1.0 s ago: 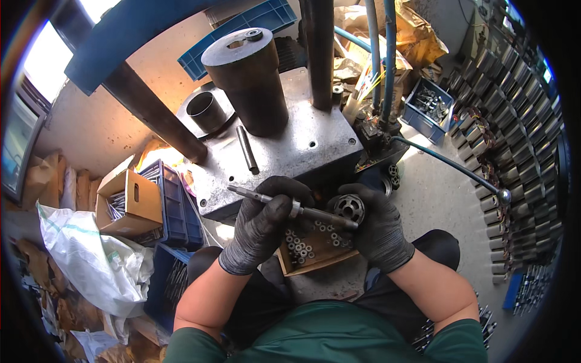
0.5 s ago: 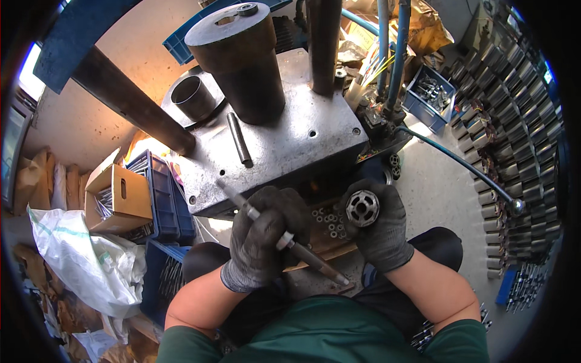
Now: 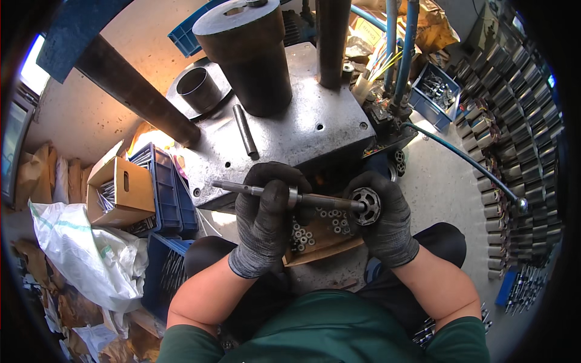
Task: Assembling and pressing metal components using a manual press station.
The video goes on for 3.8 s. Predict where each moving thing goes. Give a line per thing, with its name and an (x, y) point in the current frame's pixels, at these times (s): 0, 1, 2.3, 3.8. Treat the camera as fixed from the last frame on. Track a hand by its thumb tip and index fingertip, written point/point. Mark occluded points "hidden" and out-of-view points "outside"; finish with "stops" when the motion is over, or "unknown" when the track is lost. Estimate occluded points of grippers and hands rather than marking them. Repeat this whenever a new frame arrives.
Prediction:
stepped steel shaft with bearing: (290, 197) (305, 212) (302, 190) (221, 129)
left hand: (279, 180)/(294, 174) (318, 210)/(324, 192) (299, 181)/(312, 173) (227, 136)/(215, 131)
right hand: (380, 176)/(353, 190) (375, 176)/(351, 185) (352, 221)/(349, 178) (378, 172)/(357, 193)

